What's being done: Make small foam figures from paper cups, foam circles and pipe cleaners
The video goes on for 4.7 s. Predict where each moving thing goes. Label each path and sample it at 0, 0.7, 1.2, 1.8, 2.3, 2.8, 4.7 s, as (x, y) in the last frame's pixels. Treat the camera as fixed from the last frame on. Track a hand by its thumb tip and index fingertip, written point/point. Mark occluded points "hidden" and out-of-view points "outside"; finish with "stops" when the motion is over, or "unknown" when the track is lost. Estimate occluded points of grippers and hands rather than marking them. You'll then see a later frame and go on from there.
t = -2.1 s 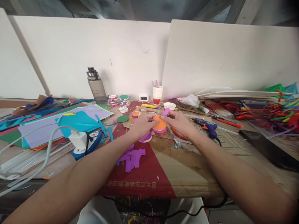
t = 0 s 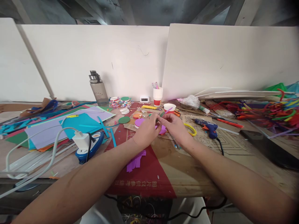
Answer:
green foam circle with purple tab: (162, 116) (159, 115) (162, 118) (155, 122) (157, 121) (157, 121) (155, 145)
paper cup rim with purple foam base: (146, 138) (146, 138) (146, 138) (150, 131) (151, 121) (151, 118) (144, 111)
left hand: (159, 124)/(160, 121) (162, 122)/(158, 114) (147, 120)/(142, 122) (145, 126)/(144, 127) (155, 118)/(155, 117) (153, 113)/(153, 115) (142, 107)/(145, 107)
right hand: (158, 118)/(161, 120) (163, 119)/(160, 118) (167, 117)/(165, 118) (161, 121)/(162, 121) stops

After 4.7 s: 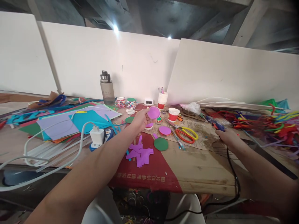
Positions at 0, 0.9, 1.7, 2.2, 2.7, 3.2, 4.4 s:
paper cup rim with purple foam base: (153, 113) (158, 116) (160, 117) (159, 116) (162, 117) (159, 114) (163, 118)
left hand: (151, 109)/(153, 109) (154, 111)/(156, 113) (157, 112)/(160, 113) (156, 112)/(159, 113) (158, 112)/(161, 113) (157, 110)/(158, 112) (160, 113)/(162, 114)

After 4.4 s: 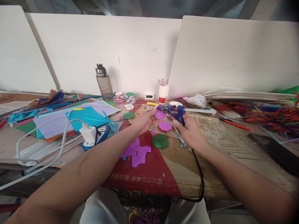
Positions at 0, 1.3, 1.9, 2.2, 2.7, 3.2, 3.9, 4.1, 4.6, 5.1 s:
green foam circle with purple tab: (160, 141) (160, 141) (160, 141) (160, 141) (160, 141) (160, 141) (160, 141) (160, 141) (163, 133) (170, 115)
paper cup rim with purple foam base: (161, 113) (159, 110) (159, 110) (157, 108) (158, 109) (151, 106) (156, 106) (155, 106) (154, 105) (165, 113)
blue hot glue gun: (178, 112) (181, 111) (177, 114) (177, 114) (181, 111) (192, 110) (223, 131) (225, 134) stops
left hand: (158, 107)/(160, 109) (157, 106)/(154, 109) (157, 105)/(155, 109) (154, 104)/(151, 107) (156, 104)/(153, 108) (148, 102)/(145, 105) (151, 103)/(149, 107) (151, 103)/(149, 107) (150, 102)/(148, 106) (165, 112)/(162, 115)
right hand: (173, 120)/(172, 113) (177, 119)/(176, 114) (173, 122)/(171, 116) (175, 122)/(173, 116) (177, 119)/(176, 113) (186, 116)/(185, 117) (217, 130)/(229, 137) (184, 134)/(187, 135) (160, 136)/(163, 128) (166, 120)/(171, 106)

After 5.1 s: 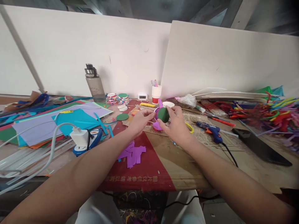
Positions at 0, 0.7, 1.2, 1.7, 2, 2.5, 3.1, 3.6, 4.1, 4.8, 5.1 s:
green foam circle with purple tab: (163, 115) (163, 115) (163, 115) (162, 116) (162, 117) (163, 122) (162, 122) (162, 119) (164, 127) (162, 120) (159, 118)
paper cup rim with purple foam base: (158, 113) (159, 114) (159, 115) (160, 116) (161, 118) (163, 122) (162, 123) (161, 117) (163, 125) (160, 118) (159, 118)
left hand: (159, 113)/(155, 116) (162, 116)/(161, 113) (163, 115)/(162, 113) (162, 116)/(162, 113) (162, 118)/(162, 114) (163, 121)/(162, 120) (164, 121)/(161, 121) (160, 120)/(159, 120) (163, 121)/(162, 123) (160, 120)/(161, 121) (159, 119)/(163, 117)
right hand: (159, 120)/(164, 107) (160, 119)/(165, 105) (159, 120)/(165, 106) (166, 113)/(162, 114) (165, 115)/(164, 117) (164, 116)/(163, 118) (162, 119)/(163, 119) (163, 118)/(164, 118) (163, 117)/(165, 121) (163, 121)/(162, 117) (163, 121)/(162, 118)

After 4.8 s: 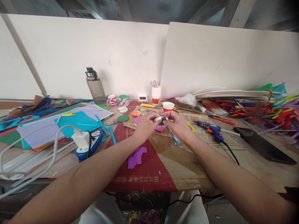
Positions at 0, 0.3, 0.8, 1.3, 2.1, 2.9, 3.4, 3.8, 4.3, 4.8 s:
green foam circle with purple tab: (162, 120) (160, 119) (159, 117) (159, 120) (161, 124) (158, 124) (151, 119) (147, 117) (148, 113) (146, 108)
paper cup rim with purple foam base: (160, 118) (159, 118) (158, 115) (159, 120) (161, 125) (158, 126) (152, 121) (147, 118) (149, 114) (145, 107)
scissors with red and yellow handles: (185, 128) (185, 128) (185, 128) (185, 128) (185, 128) (185, 128) (185, 128) (185, 128) (175, 128) (174, 113)
left hand: (160, 120)/(161, 122) (160, 120)/(163, 118) (161, 117)/(161, 115) (163, 120)/(161, 120) (163, 121)/(160, 123) (163, 119)/(161, 121) (155, 113)/(154, 115) (149, 113)/(147, 114) (151, 109)/(149, 109) (151, 108)/(151, 104)
right hand: (163, 122)/(162, 117) (163, 121)/(162, 118) (163, 121)/(163, 119) (162, 120)/(163, 119) (162, 123)/(163, 124) (163, 117)/(163, 122) (164, 118)/(163, 122) (169, 118)/(169, 122) (179, 128)/(178, 124) (174, 121)/(171, 109)

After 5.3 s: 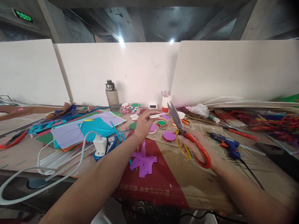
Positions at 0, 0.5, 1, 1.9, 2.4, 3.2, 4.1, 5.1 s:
right hand: (176, 137)/(176, 141) (174, 142)/(174, 146) (174, 142)/(175, 148) (174, 142)/(173, 146) (175, 142)/(171, 145) (174, 142)/(174, 146) (173, 145)/(176, 148) (174, 144)/(179, 152)

